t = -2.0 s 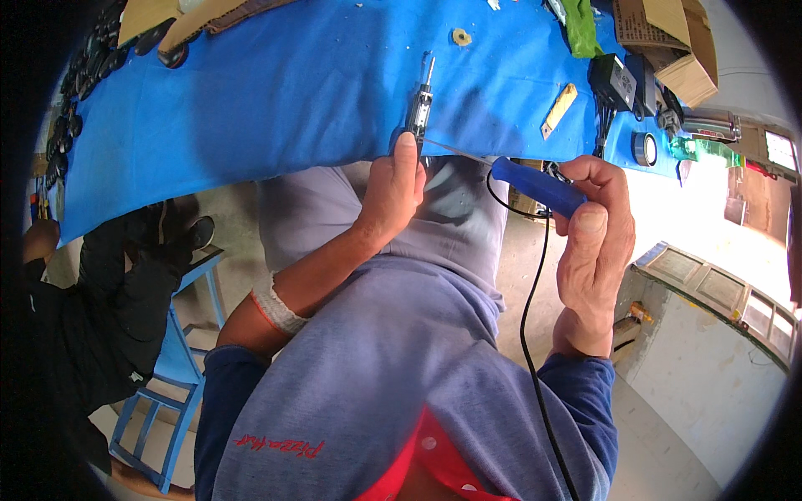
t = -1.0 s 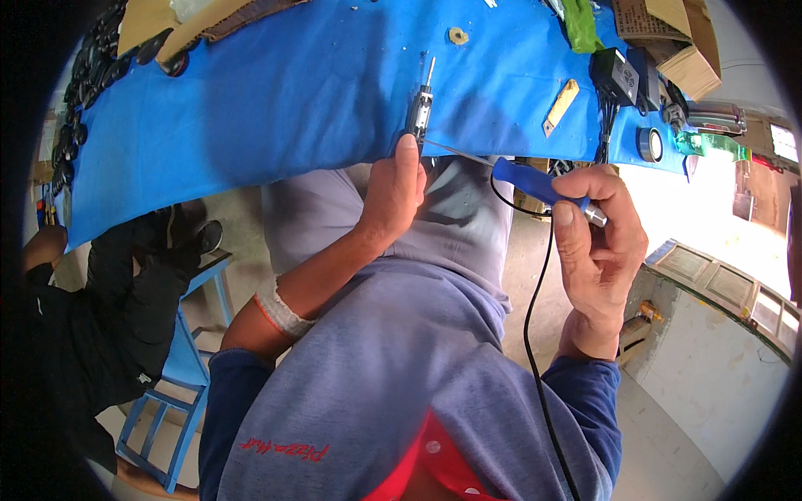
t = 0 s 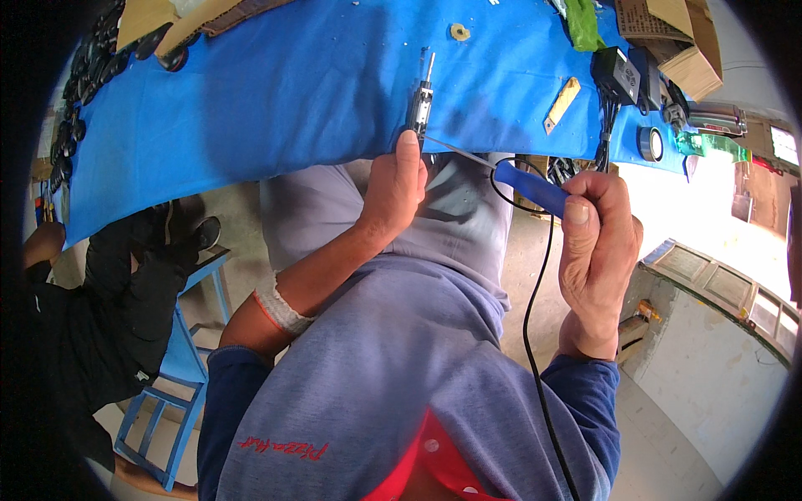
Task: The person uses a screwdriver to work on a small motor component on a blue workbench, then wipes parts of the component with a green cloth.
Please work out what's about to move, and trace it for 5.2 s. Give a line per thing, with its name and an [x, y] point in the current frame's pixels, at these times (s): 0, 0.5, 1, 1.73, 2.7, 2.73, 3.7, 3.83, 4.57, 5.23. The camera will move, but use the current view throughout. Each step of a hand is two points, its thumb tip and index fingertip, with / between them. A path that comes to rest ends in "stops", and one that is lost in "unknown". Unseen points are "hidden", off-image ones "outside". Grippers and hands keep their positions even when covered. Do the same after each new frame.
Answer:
blue-handled screwdriver: [515, 178] [509, 187] [506, 185] [503, 193] [534, 196] [534, 196] [577, 110] [604, 79] [593, 93] [596, 114]
green cloth: [583, 21] [583, 21] [583, 21] [583, 21] [583, 21] [583, 21] [583, 21] [583, 21] [592, 33] [585, 38]
right hand: [563, 197]/[575, 194] [554, 211]/[563, 194] [539, 222]/[551, 190] [543, 232]/[550, 210] [587, 214]/[582, 210] [586, 214]/[581, 210] [595, 151]/[585, 130] [615, 116]/[615, 102] [584, 102]/[594, 99] [607, 140]/[597, 129]

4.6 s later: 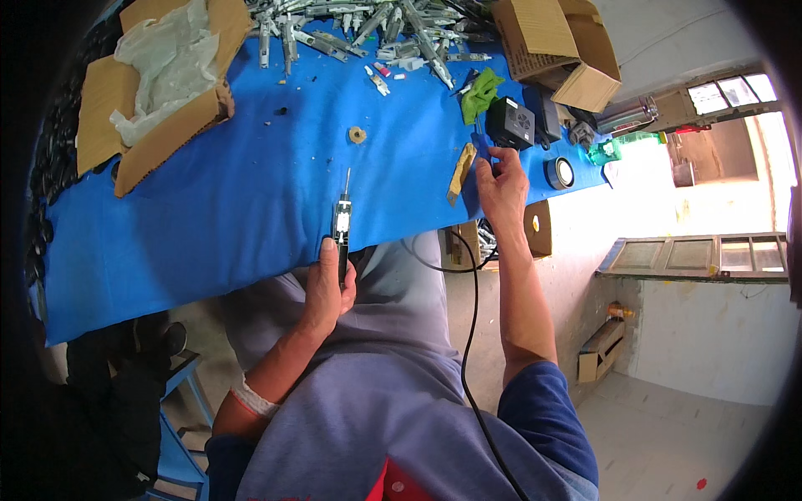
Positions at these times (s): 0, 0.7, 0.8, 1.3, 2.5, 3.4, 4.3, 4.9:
blue-handled screwdriver: [490, 150] [493, 171] [497, 160] [476, 164] [512, 112] [368, 201] [367, 204] [359, 211]
black and silver motor component: [342, 230] [342, 231] [343, 231] [342, 231] [344, 226] [355, 211] [344, 213] [339, 217]
green cloth: [479, 94] [471, 103] [471, 103] [468, 108] [480, 125] [367, 235] [359, 237] [355, 241]
left hand: [324, 240]/[345, 279] [325, 240]/[343, 282] [324, 241]/[343, 283] [325, 241]/[344, 283] [329, 239]/[347, 280] [336, 227]/[356, 264] [330, 230]/[351, 264] [325, 230]/[347, 267]
right hand: [483, 161]/[493, 155] [508, 192]/[498, 184] [510, 180]/[504, 171] [469, 183]/[479, 171] [491, 123]/[498, 130] [364, 227]/[372, 215] [354, 230]/[363, 219] [353, 232]/[361, 224]

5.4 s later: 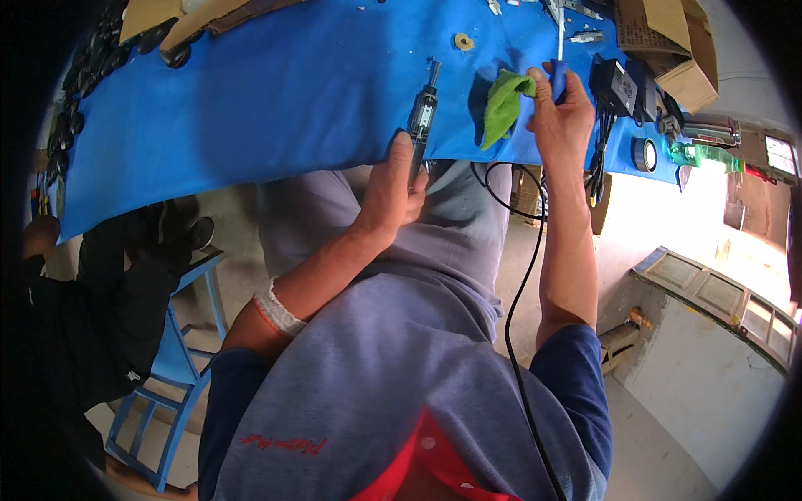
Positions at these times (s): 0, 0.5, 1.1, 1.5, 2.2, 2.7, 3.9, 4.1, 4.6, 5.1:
blue-handled screwdriver: [559, 66] [578, 113] [539, 177] [543, 182] [540, 167] [546, 188] [596, 205] [547, 206] [550, 212] [532, 217]
green cloth: [504, 104] [538, 124] stops
right hand: [536, 74]/[544, 80] [583, 141]/[588, 127] [544, 196]/[543, 189] [547, 200]/[549, 178] [547, 186]/[544, 147] [549, 204]/[551, 168] [594, 226]/[601, 204] [555, 240]/[568, 211] [558, 243]/[579, 229] [551, 238]/[569, 225]

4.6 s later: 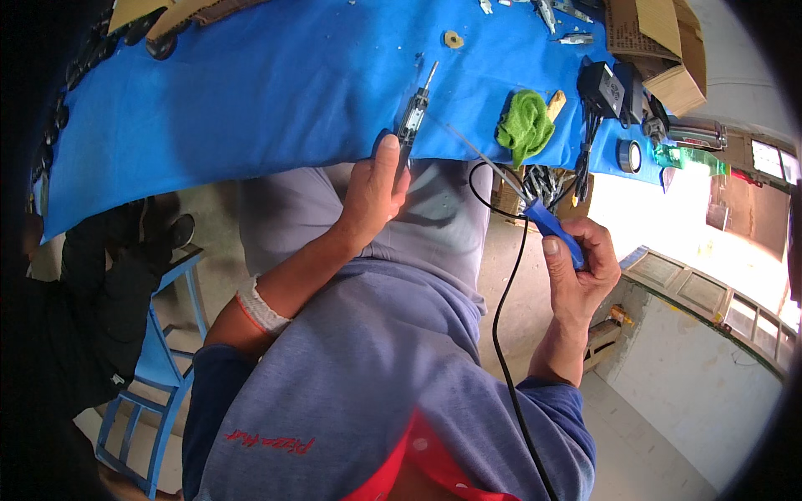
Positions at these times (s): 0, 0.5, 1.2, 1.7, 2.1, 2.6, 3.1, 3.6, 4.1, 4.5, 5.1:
blue-handled screwdriver: [535, 210] [517, 216] [508, 203] [507, 203] [507, 202] [505, 202] [501, 199] [507, 173] [514, 169] [509, 174] [507, 174]
right hand: [543, 242]/[565, 228] [536, 237]/[555, 224] [529, 220]/[544, 212] [529, 221]/[544, 212] [528, 220]/[544, 211] [526, 221]/[542, 212] [563, 248]/[555, 207] [566, 179]/[564, 179] [559, 174]/[570, 174] [578, 196]/[567, 176] [589, 199]/[561, 182]

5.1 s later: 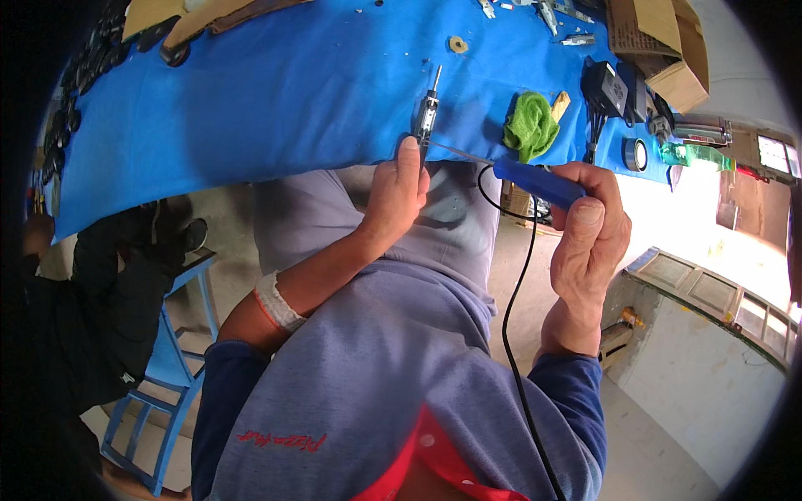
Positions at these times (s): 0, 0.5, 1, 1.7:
blue-handled screwdriver: [511, 172] [514, 158] [518, 146] [505, 139]
right hand: [589, 192]/[564, 178] [578, 162]/[574, 162] [595, 140]/[579, 142] [558, 132]/[558, 126]

